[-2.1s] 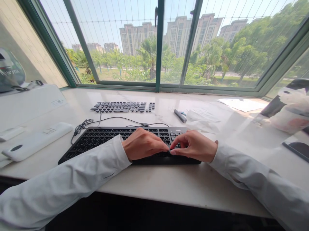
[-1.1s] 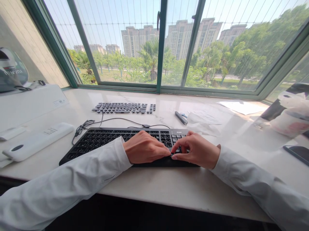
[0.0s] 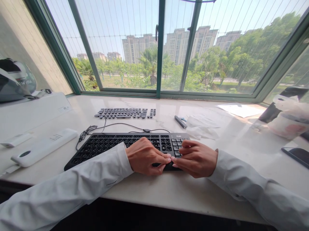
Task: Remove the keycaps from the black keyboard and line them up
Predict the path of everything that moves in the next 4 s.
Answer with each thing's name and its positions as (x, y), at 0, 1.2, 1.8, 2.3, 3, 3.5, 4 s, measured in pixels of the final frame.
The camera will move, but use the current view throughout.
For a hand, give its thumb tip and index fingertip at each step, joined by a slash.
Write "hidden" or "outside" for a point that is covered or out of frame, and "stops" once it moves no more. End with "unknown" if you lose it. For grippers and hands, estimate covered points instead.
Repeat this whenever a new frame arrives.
black keycap: hidden hidden hidden (157, 116) (169, 157) (168, 159) (169, 159)
left hand: (164, 163)/(172, 163) (148, 128)/(143, 132) (147, 127)/(144, 129) (148, 126)/(145, 129) (157, 135)/(156, 137) (158, 138)/(158, 140) (158, 160)/(167, 161)
right hand: (176, 163)/(177, 163) (176, 132)/(176, 134) (151, 117)/(154, 117) (155, 117)/(157, 117) (167, 157)/(170, 160) (169, 156)/(174, 166) (169, 163)/(170, 165)

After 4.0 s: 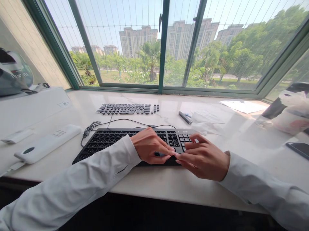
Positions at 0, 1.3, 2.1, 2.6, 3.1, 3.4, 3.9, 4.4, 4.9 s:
black keycap: hidden hidden hidden hidden hidden hidden (154, 111) (152, 111) (168, 153)
right hand: (179, 159)/(180, 161) (176, 156)/(175, 154) (178, 158)/(177, 159) (179, 160)/(175, 156) (181, 159)/(175, 155) (181, 152)/(175, 150) (154, 113)/(155, 111) (152, 113)/(155, 112) (168, 155)/(170, 152)

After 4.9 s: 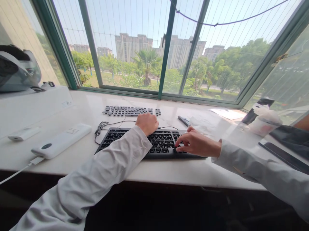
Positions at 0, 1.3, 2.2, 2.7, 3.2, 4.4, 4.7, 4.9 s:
left hand: (158, 121)/(153, 123) (172, 150)/(177, 154) (171, 152)/(167, 153) (172, 153)/(167, 153) unknown
right hand: (176, 150)/(176, 148) (182, 153)/(180, 156) (182, 153)/(177, 155) (181, 153)/(177, 156) (183, 151)/(177, 152) (158, 116)/(160, 116) (160, 114)/(162, 116) (161, 113)/(163, 115)

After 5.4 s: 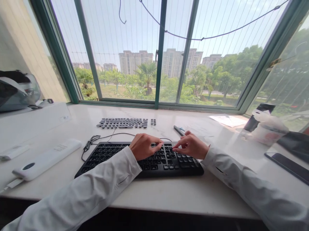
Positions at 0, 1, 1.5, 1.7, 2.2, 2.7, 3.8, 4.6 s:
black keycap: (173, 149) (170, 159) (170, 160) stops
left hand: (162, 144)/(162, 145) (168, 160)/(169, 160) (168, 160)/(167, 162) (168, 160)/(168, 163) (162, 164)/(171, 162) (163, 165)/(171, 161) (163, 166)/(167, 165) (163, 163)/(170, 163)
right hand: (172, 150)/(173, 150) (170, 160)/(171, 160) (171, 162)/(170, 160) (171, 163)/(171, 160) (177, 165)/(174, 164) (176, 164)/(171, 161) (175, 167)/(173, 163) (173, 162)/(173, 163)

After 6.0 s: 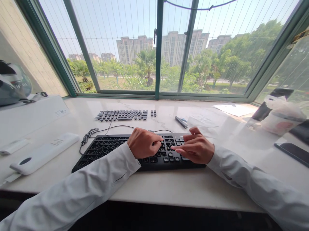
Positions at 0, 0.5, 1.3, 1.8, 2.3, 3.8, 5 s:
black keycap: hidden hidden (153, 114) (151, 115) (171, 133) (166, 141) (169, 145)
left hand: (159, 141)/(163, 142) (154, 134)/(157, 133) (153, 133)/(151, 136) (152, 131)/(151, 133) (162, 136)/(164, 130) (162, 139)/(164, 140) (164, 151)/(170, 152)
right hand: (177, 151)/(174, 152) (176, 142)/(177, 145) (153, 116)/(155, 114) (152, 116)/(154, 115) (170, 135)/(171, 137) (170, 150)/(167, 146) (175, 151)/(169, 150)

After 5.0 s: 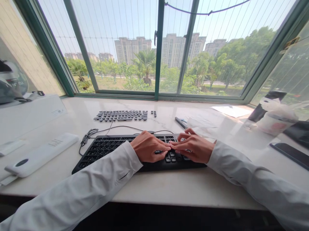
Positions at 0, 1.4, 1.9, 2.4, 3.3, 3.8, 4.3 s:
right hand: (176, 151)/(170, 150) (172, 150)/(171, 153) (171, 149)/(171, 153) (177, 141)/(170, 139) (176, 151)/(169, 150) (177, 141)/(170, 139) (159, 118)/(160, 116)

